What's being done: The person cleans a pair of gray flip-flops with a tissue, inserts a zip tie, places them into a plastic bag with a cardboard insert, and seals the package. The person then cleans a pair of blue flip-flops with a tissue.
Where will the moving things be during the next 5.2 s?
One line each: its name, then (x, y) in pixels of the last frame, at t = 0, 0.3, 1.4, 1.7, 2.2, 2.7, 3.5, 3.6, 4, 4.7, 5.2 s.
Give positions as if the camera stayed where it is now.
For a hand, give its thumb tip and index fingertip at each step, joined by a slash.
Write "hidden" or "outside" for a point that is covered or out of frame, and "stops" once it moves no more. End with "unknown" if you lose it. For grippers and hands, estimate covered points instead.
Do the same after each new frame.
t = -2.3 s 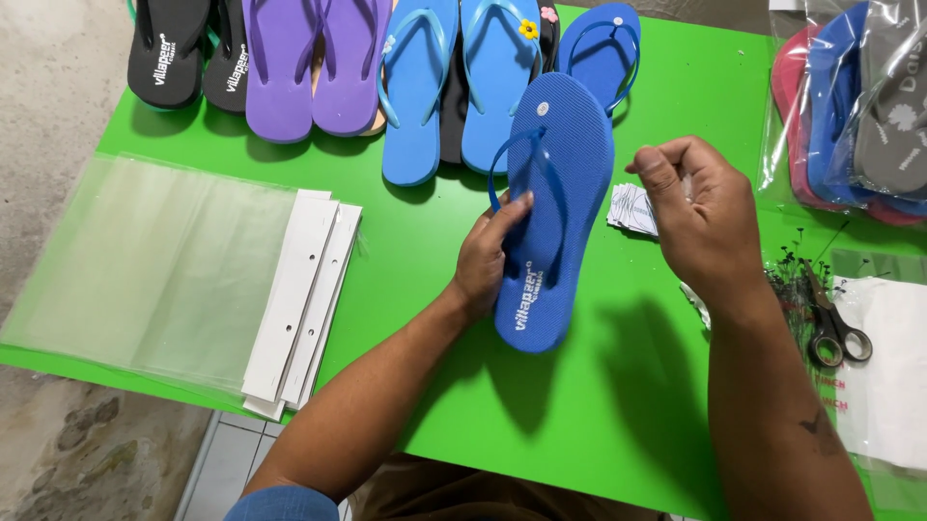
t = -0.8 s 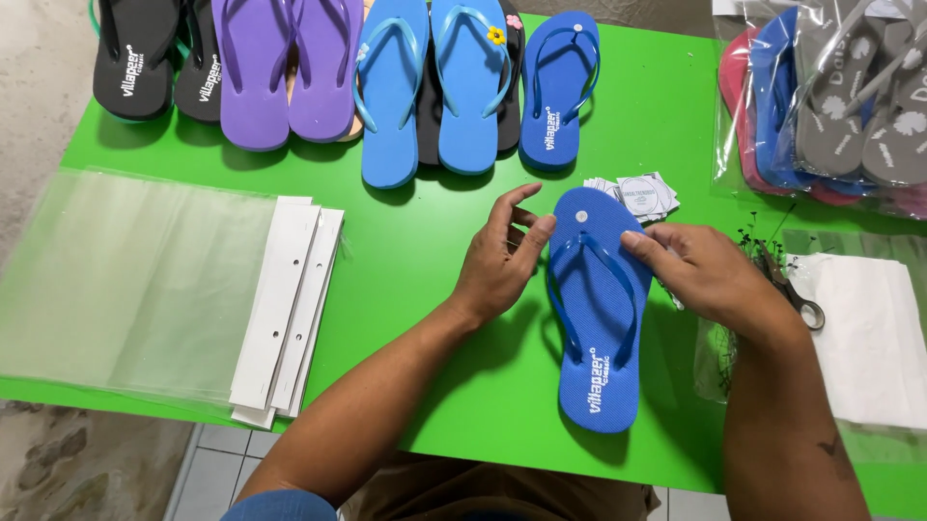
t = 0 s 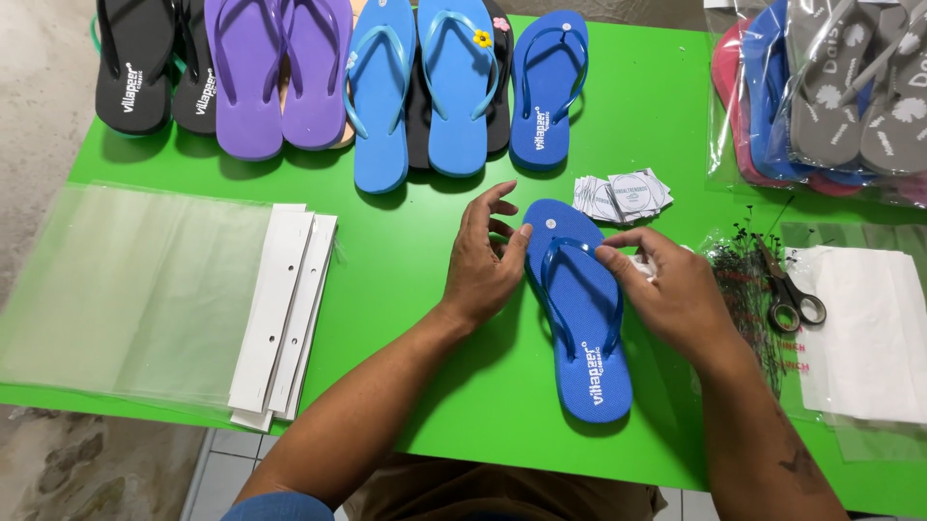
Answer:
dark blue flip-flop (left foot): (547, 90) (547, 90) (547, 90) (547, 90) (553, 75) (564, 77) (612, 164) (597, 175) (545, 230) (529, 241) (528, 219)
crumpled white tissue: (645, 266) (630, 282) (625, 276) (616, 263) (616, 272) (613, 270) hidden hidden hidden (592, 160) (589, 165)
left hand: (525, 226)/(511, 181) (539, 249)/(549, 200) (535, 239)/(545, 192) (503, 185)/(507, 156) (570, 111)/(543, 83) (575, 121)/(552, 43) (562, 255)/(557, 170) (564, 248)/(533, 164) (507, 182)/(530, 172) (533, 201)/(538, 198) (532, 191)/(550, 198)
right hand: (607, 255)/(608, 246) (583, 308)/(603, 243) (575, 305)/(585, 232) (582, 262)/(597, 250) (586, 267)/(609, 266) (580, 265)/(601, 258) (673, 133)/(655, 176) (670, 118)/(656, 163) (589, 142)/(589, 186) (576, 151)/(570, 144) (573, 152)/(569, 204)

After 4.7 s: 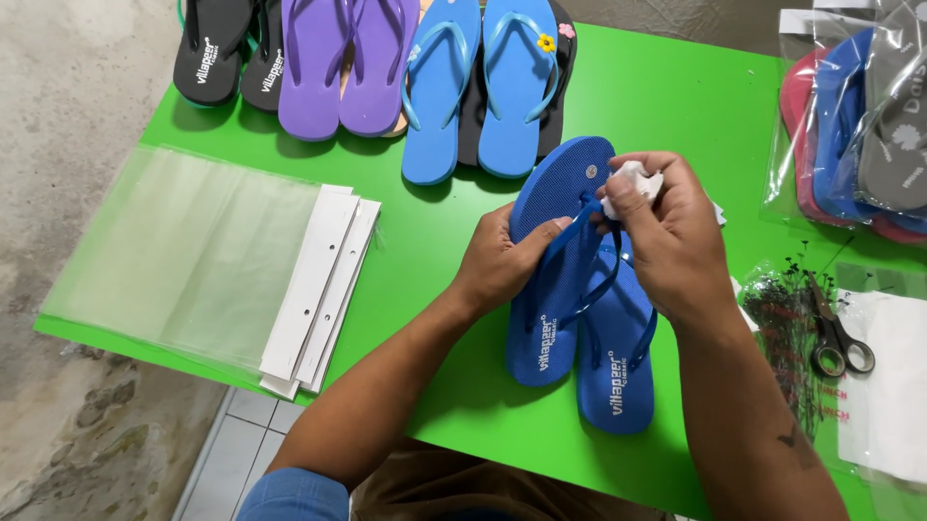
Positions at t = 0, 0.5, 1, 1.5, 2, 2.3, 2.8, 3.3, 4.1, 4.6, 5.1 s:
dark blue flip-flop (left foot): (556, 260) (558, 239) (522, 223) (500, 208) (492, 203) (512, 227) (539, 240) (554, 235) (510, 221) (523, 234) (558, 260)
crumpled white tissue: (632, 187) (628, 192) (596, 209) (565, 233) (562, 232) (592, 216) (638, 199) (604, 231) (560, 247) (577, 246) (712, 185)
left hand: (565, 220)/(570, 217) (566, 211)/(583, 219) (491, 153)/(554, 190) (456, 168)/(522, 163) (470, 181)/(501, 156) (488, 192)/(536, 171) (519, 215)/(550, 174) (575, 253)/(536, 152) (502, 181)/(475, 152) (539, 208)/(498, 151) (535, 194)/(597, 233)
right hand: (616, 176)/(610, 167) (612, 176)/(602, 229) (582, 199)/(568, 226) (539, 229)/(559, 245) (534, 234)/(556, 217) (567, 207)/(591, 204) (611, 190)/(625, 177) (613, 210)/(582, 199) (549, 228)/(533, 246) (553, 236)/(567, 225) (694, 158)/(667, 168)

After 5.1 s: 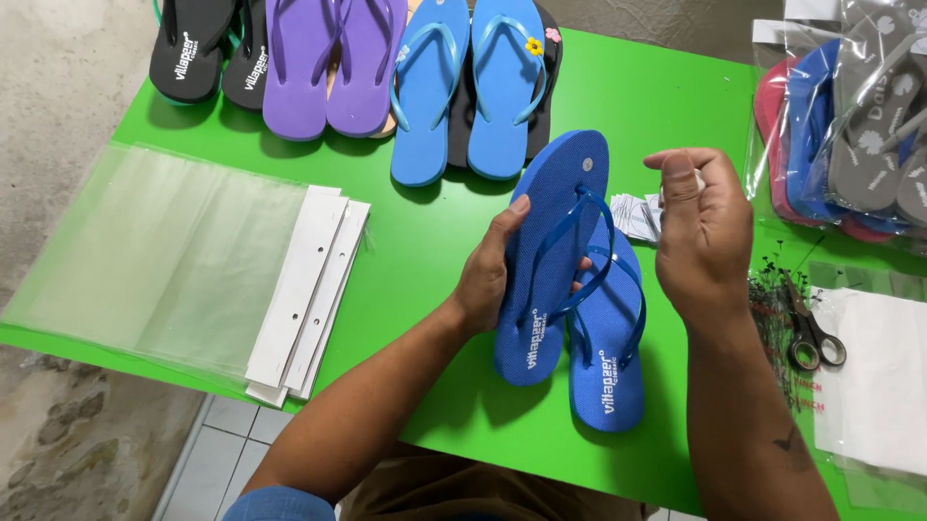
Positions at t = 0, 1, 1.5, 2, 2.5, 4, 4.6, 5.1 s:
dark blue flip-flop (left foot): (549, 256) (550, 284) (551, 285) (553, 283) (552, 289) (543, 246) (556, 252) (537, 242)
crumpled white tissue: (695, 182) (589, 189) (640, 180) (643, 181) (549, 252) (661, 172) (589, 199) (645, 188)
left hand: (525, 192)/(585, 230) (584, 258)/(590, 247) (589, 267)/(593, 248) (587, 266)/(591, 250) (580, 302)/(578, 272) (559, 244)/(580, 219) (564, 246)/(569, 184) (513, 210)/(566, 200)
right hand: (679, 156)/(652, 166) (593, 207)/(603, 188) (626, 187)/(638, 163) (627, 196)/(637, 179) (554, 271)/(539, 258) (650, 182)/(679, 166) (596, 213)/(602, 198) (654, 185)/(672, 181)

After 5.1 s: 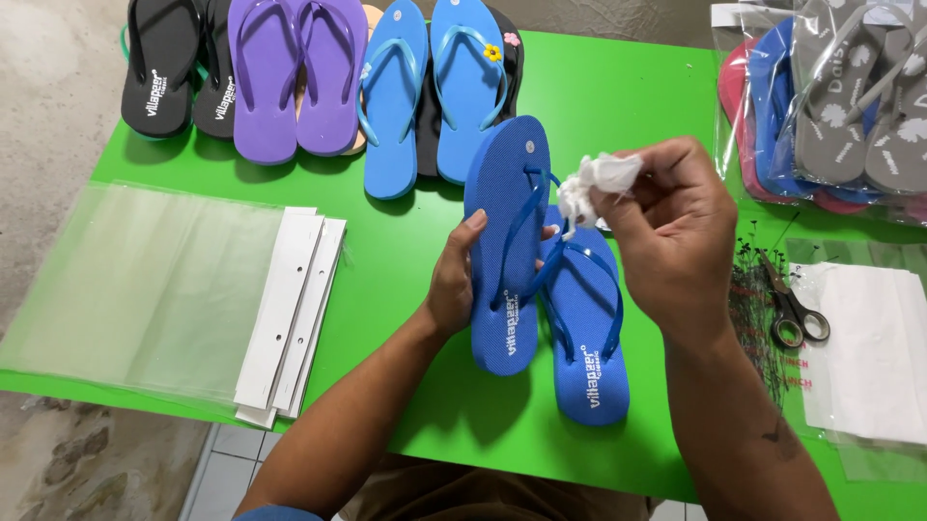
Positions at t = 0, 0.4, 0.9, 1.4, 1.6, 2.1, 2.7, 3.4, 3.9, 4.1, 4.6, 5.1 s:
dark blue flip-flop (left foot): (507, 245) (507, 251) (509, 231) (497, 236) (496, 235) (504, 244) (499, 243) (506, 245) (506, 241) (505, 246) (484, 227) (457, 203)
crumpled white tissue: (597, 184) (585, 202) (528, 240) (523, 214) (519, 215) (532, 212) (528, 229) (635, 149) (548, 196) (518, 201) (499, 256) (492, 260)
left hand: (480, 215)/(533, 201) (515, 226)/(524, 208) (545, 266)/(513, 211) (537, 255)/(514, 209) (521, 252)/(503, 205) (529, 265)/(514, 221) (532, 261)/(520, 217) (527, 246)/(534, 230) (465, 224)/(525, 196) (464, 225)/(516, 196) (437, 209)/(476, 180) (408, 188)/(473, 178)
right hand: (605, 180)/(622, 174) (582, 200)/(569, 187) (531, 228)/(521, 215) (545, 206)/(522, 199) (524, 218)/(520, 208) (525, 213)/(525, 198) (516, 234)/(516, 210) (622, 150)/(640, 133) (534, 201)/(540, 181) (525, 209)/(527, 195) (494, 260)/(490, 244) (490, 262)/(482, 247)

